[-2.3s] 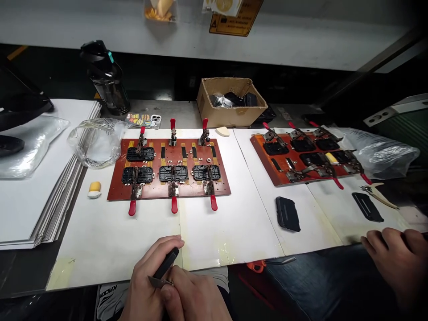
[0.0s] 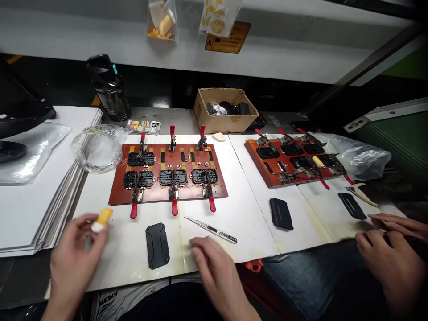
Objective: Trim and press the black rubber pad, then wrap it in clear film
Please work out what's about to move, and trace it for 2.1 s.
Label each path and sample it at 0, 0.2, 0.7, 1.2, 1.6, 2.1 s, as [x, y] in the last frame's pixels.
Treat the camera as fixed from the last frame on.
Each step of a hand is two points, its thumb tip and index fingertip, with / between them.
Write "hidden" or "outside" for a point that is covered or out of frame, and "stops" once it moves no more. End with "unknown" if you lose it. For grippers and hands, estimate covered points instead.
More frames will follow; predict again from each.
yellow and white pressing tool: [102, 220] [174, 276] [169, 261] [162, 250] [162, 256] [180, 242]
left hand: [112, 227]/[104, 217] [157, 285]/[164, 269] [159, 258]/[153, 225] [158, 259]/[153, 226] [156, 264]/[155, 229] [153, 263]/[155, 229]
right hand: [192, 250]/[188, 241] [171, 271]/[168, 265] [174, 256]/[162, 250] [177, 259]/[162, 252] [165, 254]/[161, 247] [174, 241]/[171, 233]

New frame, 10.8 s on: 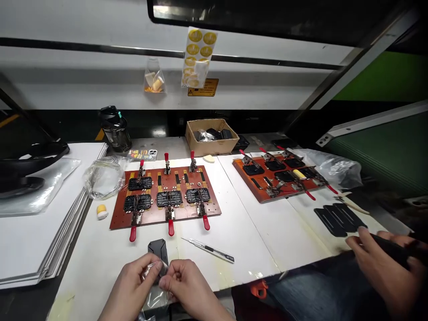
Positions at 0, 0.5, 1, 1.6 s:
black rubber pad: [158, 254] [158, 254] [152, 259] [132, 263]
clear film sleeve: [155, 292] [156, 297] [107, 280] [111, 280]
left hand: [159, 261]/[159, 268] [154, 284]/[147, 306] [104, 288]/[103, 302] [112, 274]/[115, 286]
right hand: [158, 280]/[168, 286] [160, 280]/[167, 293] [137, 285]/[140, 252] [137, 273]/[135, 274]

